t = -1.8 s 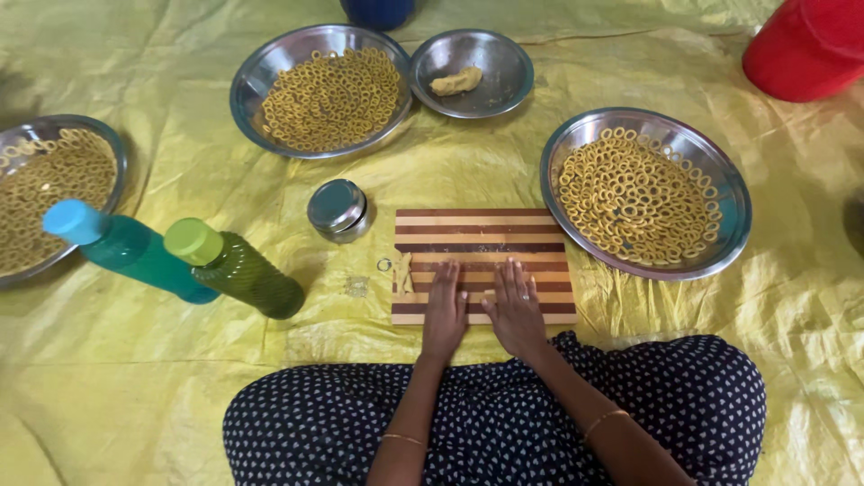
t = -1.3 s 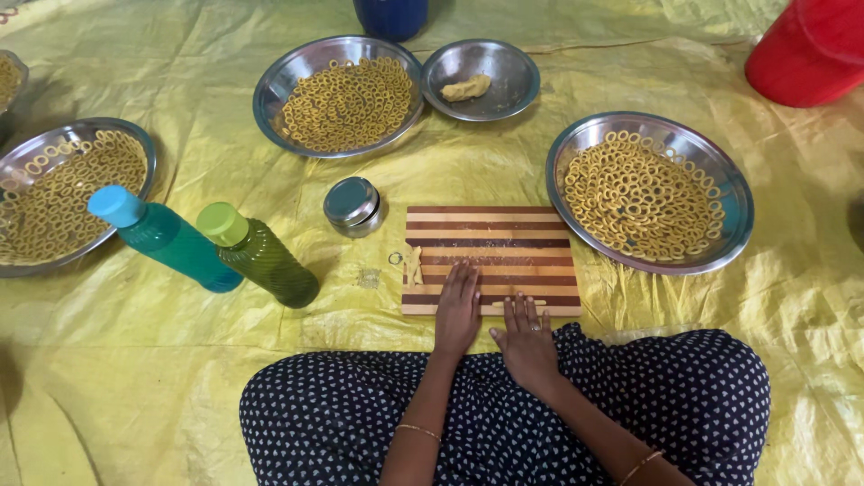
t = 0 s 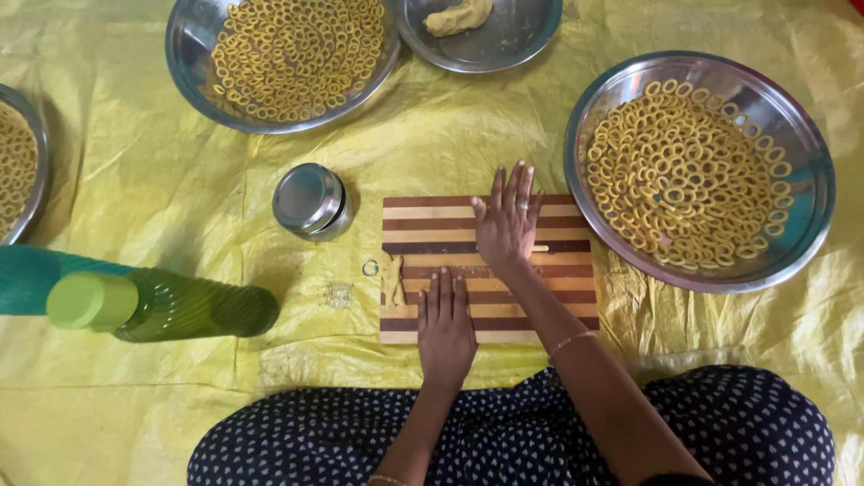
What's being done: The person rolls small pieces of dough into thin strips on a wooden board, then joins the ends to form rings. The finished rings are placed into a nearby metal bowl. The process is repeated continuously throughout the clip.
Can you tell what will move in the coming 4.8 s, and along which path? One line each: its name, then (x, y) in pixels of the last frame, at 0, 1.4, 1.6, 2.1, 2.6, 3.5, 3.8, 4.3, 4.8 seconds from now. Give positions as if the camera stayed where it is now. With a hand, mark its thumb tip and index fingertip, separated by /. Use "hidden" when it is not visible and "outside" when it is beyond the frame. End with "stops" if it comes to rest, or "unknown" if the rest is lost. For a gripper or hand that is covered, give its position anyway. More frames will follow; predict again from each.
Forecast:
long thin dough strip: (513, 248) (517, 314) (516, 324) (511, 289) (513, 234) (514, 285) (514, 304) (513, 276) (515, 218)
right hand: (476, 198)/(504, 166) (470, 351)/(484, 306) (473, 366)/(485, 323) (464, 296)/(479, 259) (465, 179)/(485, 147) (460, 283)/(476, 241) (486, 320)/(504, 281) (519, 262)/(551, 233) (511, 150)/(538, 113)

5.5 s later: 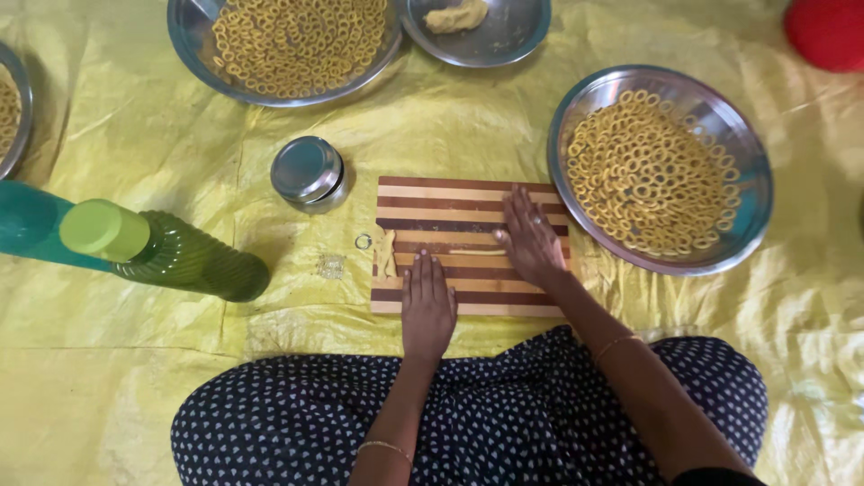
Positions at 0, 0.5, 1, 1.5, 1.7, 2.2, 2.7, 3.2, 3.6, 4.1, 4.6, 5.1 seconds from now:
long thin dough strip: (505, 252) (508, 289) (511, 259) (510, 211) (509, 215) (508, 260) (506, 292) (505, 247) (504, 208) (505, 243) (501, 283) (501, 258)
left hand: (451, 288)/(433, 259) (450, 287)/(431, 259) (451, 288)/(432, 259) (455, 285)/(437, 254) (453, 286)/(436, 255) (455, 289)/(437, 258) (456, 295)/(430, 260) (466, 292)/(437, 257) (471, 291)/(439, 253) (471, 294)/(440, 255) (459, 300)/(425, 259) (462, 296)/(433, 254)
right hand: (496, 229)/(508, 193) (524, 309)/(527, 270) (478, 251)/(494, 218) (484, 157)/(507, 128) (483, 158)/(509, 133) (475, 244)/(498, 213) (458, 307)/(475, 271) (444, 216)/(463, 185) (453, 149)/(471, 121) (441, 215)/(461, 183) (440, 307)/(450, 264) (435, 250)/(449, 215)

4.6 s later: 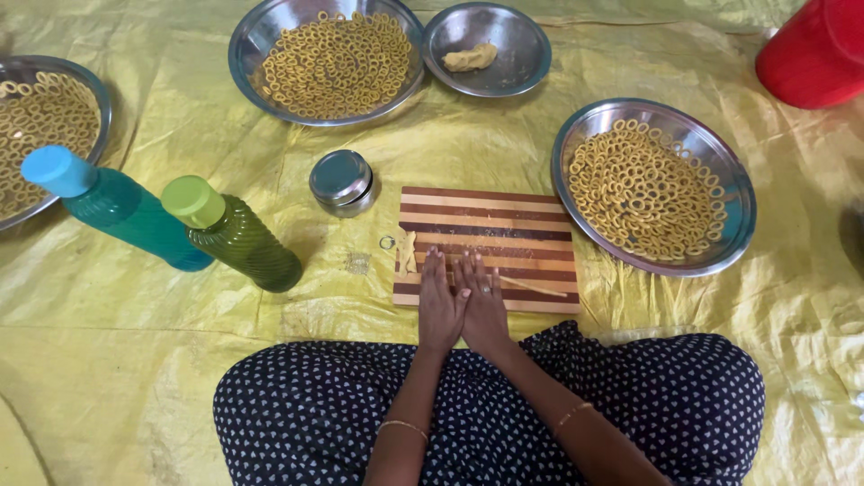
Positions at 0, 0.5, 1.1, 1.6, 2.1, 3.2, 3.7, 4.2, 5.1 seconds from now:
long thin dough strip: (506, 278) (506, 257) (506, 211) (506, 234) (509, 272) (503, 215) (499, 246) (506, 274) (506, 236)
right hand: (451, 300)/(460, 262) (446, 249)/(458, 219) (454, 160)/(470, 135) (447, 201)/(464, 176) (454, 281)/(462, 246) (504, 158)/(530, 133) (491, 222)/(511, 197) (511, 265)/(534, 238) (520, 181)/(528, 154)

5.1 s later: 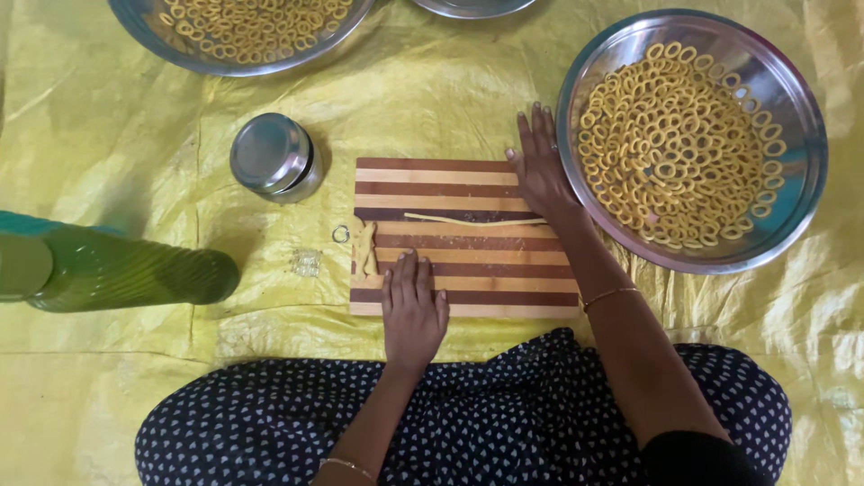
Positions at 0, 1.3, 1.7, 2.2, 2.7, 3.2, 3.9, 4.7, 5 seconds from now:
long thin dough strip: (493, 224) (484, 282) (492, 248) (502, 213) (488, 250) (479, 288) (493, 212) (477, 253) (481, 267)
left hand: (439, 291)/(421, 258) (441, 294)/(419, 263) (442, 291)/(422, 259) (442, 289)/(422, 256) (441, 291)/(420, 260) (441, 293)/(417, 262) (441, 288)/(421, 256) (447, 289)/(416, 254) (411, 283)/(367, 262)
right hand: (511, 154)/(524, 115) (486, 275)/(510, 236) (503, 218)/(521, 184) (511, 148)/(527, 113) (488, 230)/(504, 192) (446, 286)/(454, 244) (451, 150)/(468, 116) (427, 231)/(445, 188) (438, 287)/(457, 242)

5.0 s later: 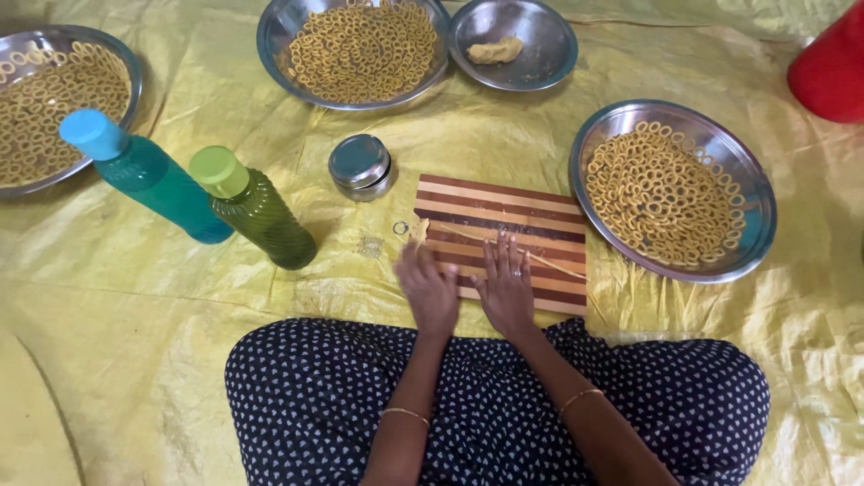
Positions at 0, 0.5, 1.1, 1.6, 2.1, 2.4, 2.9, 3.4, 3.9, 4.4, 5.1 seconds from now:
long thin dough strip: (513, 248) (517, 251) (517, 251) (519, 242) (515, 256) (519, 260) (520, 268) (512, 271) (510, 272) (518, 279) (520, 278)
left hand: (453, 265)/(419, 244) (412, 265)/(393, 259) (412, 273)/(393, 264) (409, 268)/(391, 256) (412, 271)/(392, 255) (431, 284)/(418, 272) (465, 279)/(453, 254) (471, 279)/(481, 276) (469, 284)/(474, 282) (464, 280)/(464, 274) (465, 283)/(466, 275)
right hand: (472, 273)/(490, 240) (479, 287)/(491, 254) (464, 297)/(478, 264) (449, 251)/(467, 219) (447, 292)/(459, 255) (484, 270)/(485, 249) (485, 263)/(485, 259) (505, 260)/(499, 252) (501, 260)/(496, 252) (477, 283)/(476, 277) (487, 270)/(482, 266)

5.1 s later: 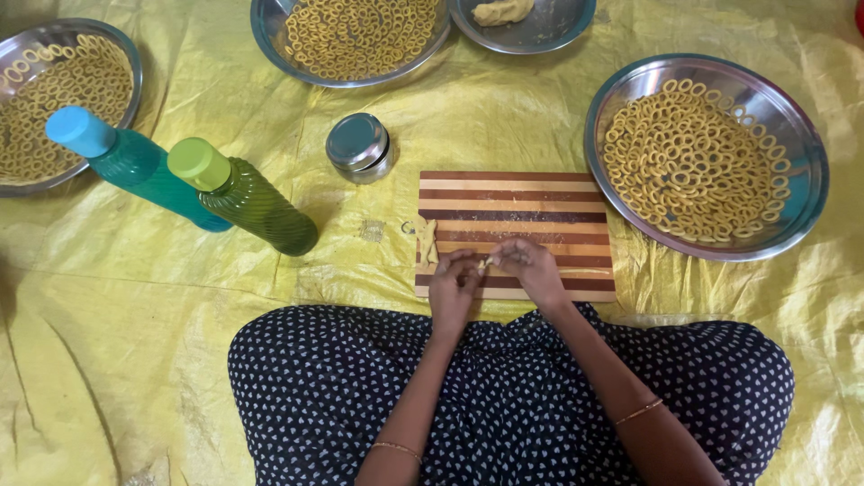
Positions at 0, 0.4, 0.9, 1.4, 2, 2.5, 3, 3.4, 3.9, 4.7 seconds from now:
left hand: (477, 274)/(478, 265) (469, 260)/(475, 256) (481, 269)/(479, 270) (476, 269)/(477, 264) (478, 266)/(478, 267) (465, 257)/(479, 256) (471, 264)/(478, 259) (481, 267)/(483, 271) (487, 273)/(482, 261) (481, 267)/(484, 264)
right hand: (500, 260)/(496, 255) (504, 255)/(499, 225) (504, 288)/(502, 266) (499, 283)/(498, 260) stops

